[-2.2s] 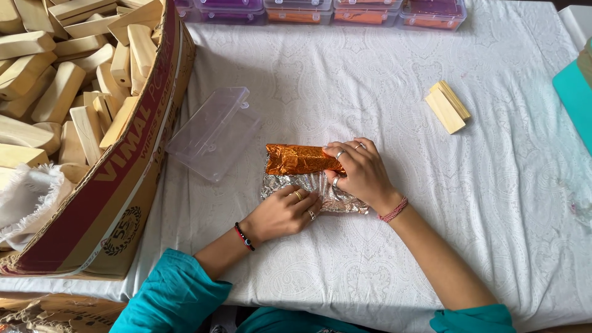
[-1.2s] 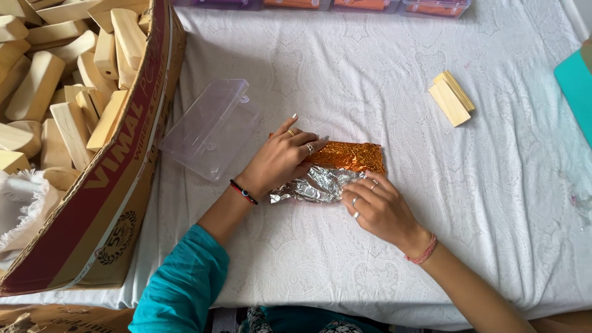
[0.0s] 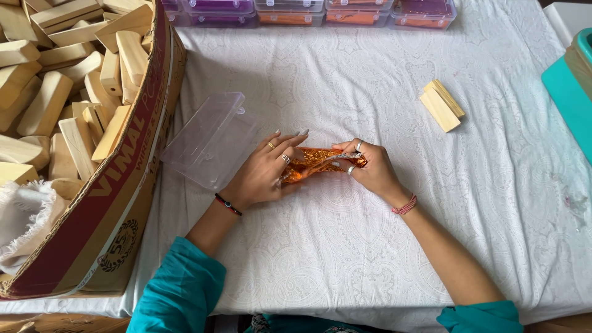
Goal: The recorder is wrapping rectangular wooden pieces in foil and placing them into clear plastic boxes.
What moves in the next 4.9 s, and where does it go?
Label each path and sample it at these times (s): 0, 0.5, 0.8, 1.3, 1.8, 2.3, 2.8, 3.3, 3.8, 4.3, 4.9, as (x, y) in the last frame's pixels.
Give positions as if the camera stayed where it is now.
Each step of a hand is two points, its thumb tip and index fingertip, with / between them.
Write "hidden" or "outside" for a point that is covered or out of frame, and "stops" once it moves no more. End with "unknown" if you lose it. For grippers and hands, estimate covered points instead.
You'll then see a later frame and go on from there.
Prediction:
orange foil-wrapped bundle: (322, 163) (323, 157) (327, 162) (326, 166) (324, 170) (329, 172) (330, 165) (327, 170) (329, 162) (313, 162) (326, 178)
left hand: (305, 197)/(302, 156) (300, 155)/(290, 150) (304, 160)/(305, 155) (302, 164)/(305, 156) (288, 155)/(298, 133) (322, 179)/(338, 155) (331, 177)/(334, 151) (327, 180)/(333, 148) (332, 180)/(325, 155) (321, 181)/(317, 148) (332, 182)/(336, 159)
right hand: (339, 161)/(342, 158) (349, 158)/(351, 157) (350, 156)/(346, 150) (354, 162)/(353, 162) (352, 169)/(353, 167) (357, 168)/(354, 165) (377, 149)/(379, 129) (363, 173)/(354, 156) (388, 137)/(386, 120) (359, 156)/(368, 111) (371, 154)/(347, 138)

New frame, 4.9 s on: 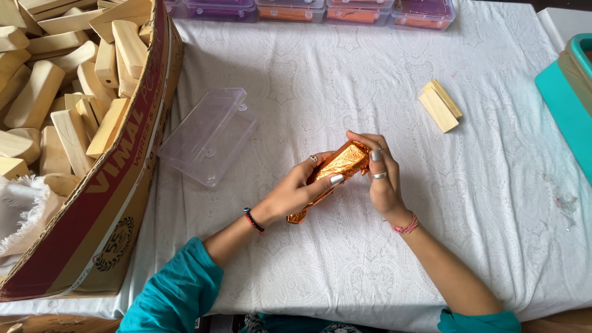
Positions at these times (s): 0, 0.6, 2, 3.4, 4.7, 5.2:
orange foil-wrapped bundle: (329, 176) (324, 176) (298, 148) (324, 148) (306, 140) (311, 139)
left hand: (336, 180)/(339, 157) (324, 167)/(331, 150) (309, 167)/(299, 138) (333, 163)/(332, 122) (280, 151)/(271, 139) (280, 144)/(282, 133)
right hand: (377, 152)/(351, 136) (348, 155)/(341, 149) (325, 163)/(314, 134) (345, 167)/(344, 125) (334, 151)/(331, 124) (339, 154)/(332, 125)

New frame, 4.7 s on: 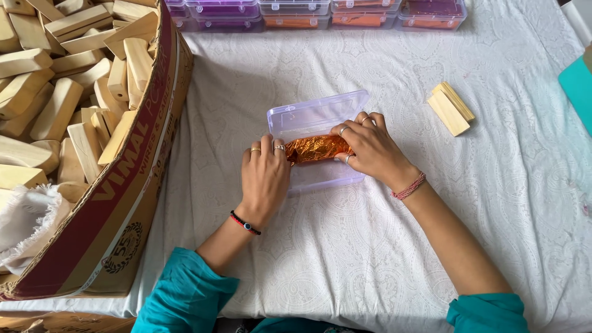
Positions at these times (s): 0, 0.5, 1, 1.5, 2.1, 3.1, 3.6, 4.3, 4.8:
orange foil-wrapped bundle: (314, 149) (318, 148) (323, 148) (320, 148) (318, 149) (320, 148) (324, 152) (273, 115) (273, 115)
clear plastic hinged box: (319, 144) (319, 144) (319, 144) (319, 144) (319, 144) (319, 144) (322, 162) (272, 117) (272, 117)
left hand: (284, 161)/(276, 150) (285, 154)/(287, 143) (298, 158)/(303, 136) (290, 164)/(288, 157) (271, 155)/(272, 155) (291, 166)/(293, 145) (329, 168)/(313, 128) (165, 298)/(154, 297) outside
right hand: (339, 160)/(335, 134) (344, 164)/(336, 135) (357, 155)/(339, 135) (350, 156)/(349, 143) (355, 156)/(352, 144) (356, 149)/(358, 131) (389, 146)/(379, 137) (344, 149)/(356, 127) (337, 123)/(352, 131)

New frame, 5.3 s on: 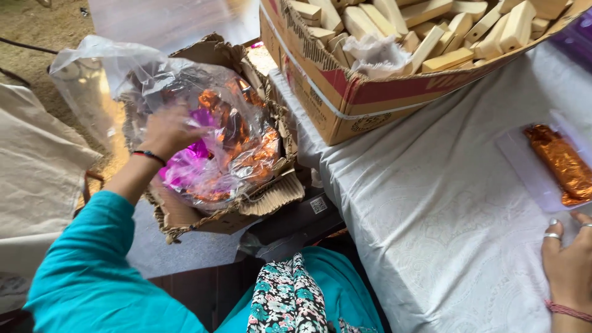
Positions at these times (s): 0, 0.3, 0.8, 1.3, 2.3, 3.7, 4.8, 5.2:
pair of wooden pieces: outside outside outside outside outside (541, 260) (547, 260) (542, 257)
purple and silver foil sheet: (188, 153) (183, 153) (133, 111) outside (526, 266) (519, 269) stops
left hand: (205, 132)/(188, 133) (189, 121)/(185, 125) (125, 77)/(116, 102) outside (534, 229)/(572, 225) (520, 257)/(540, 234) (521, 255)/(558, 225) (519, 251)/(555, 235)
right hand: (557, 230)/(574, 226) (558, 227)/(568, 229) (552, 235)/(558, 231) (572, 257)/(579, 253) outside (518, 274)/(555, 251) (550, 268)/(551, 257) (537, 264)/(553, 249)

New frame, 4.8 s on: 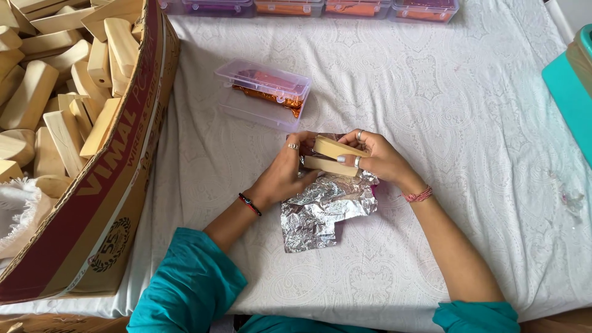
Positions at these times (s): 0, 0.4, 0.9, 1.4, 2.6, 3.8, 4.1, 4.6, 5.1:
pair of wooden pieces: (335, 157) (324, 159) (317, 161) (317, 161) hidden hidden hidden hidden hidden
purple and silver foil sheet: (326, 196) (326, 196) (326, 196) (329, 194) (324, 177) (327, 181) (327, 185) (329, 163) (320, 161)
left hand: (321, 174)/(313, 134) (318, 172)/(319, 140) (321, 175)/(315, 147) (319, 178)/(316, 149) (318, 164)/(322, 143) (320, 195)/(329, 174) (292, 208)/(310, 190) (307, 150)/(310, 147) (307, 147)/(308, 147)
right hand: (341, 160)/(337, 147) (334, 168)/(330, 145) (344, 138)/(342, 128) (347, 146)/(344, 144) (342, 162)/(339, 153) (345, 164)/(337, 144) (343, 164)/(336, 144) (343, 170)/(338, 150) (341, 186)/(340, 162)

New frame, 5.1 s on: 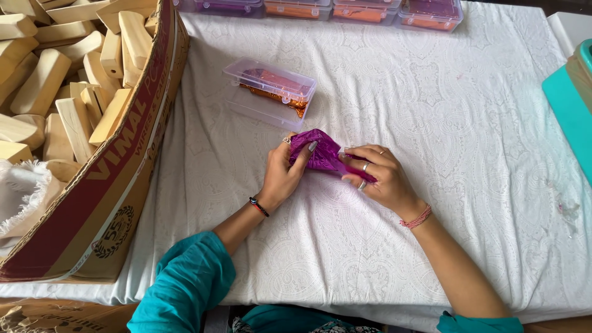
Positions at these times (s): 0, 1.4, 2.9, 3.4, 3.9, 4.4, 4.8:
orange foil-wrapped bundle: (274, 93) (274, 93) (274, 93) (274, 93) (274, 93) (274, 93) (304, 103)
clear plastic hinged box: (269, 94) (269, 94) (269, 94) (269, 94) (269, 94) (269, 94) (300, 108)
purple and silver foil sheet: (326, 157) (333, 168) (330, 165) (340, 179) (330, 178) (359, 168) (360, 155)
left hand: (311, 146)/(312, 145) (308, 158)/(302, 149) (303, 164)/(314, 152) (317, 190)/(334, 165) (316, 186)/(327, 165) (252, 113)/(257, 92) (296, 92)/(295, 83)
right hand: (344, 185)/(343, 161) (354, 178)/(356, 164) (391, 150)/(385, 142) (378, 182)/(367, 158) (330, 197)/(333, 163) (348, 182)/(350, 156) (350, 168)/(351, 140)

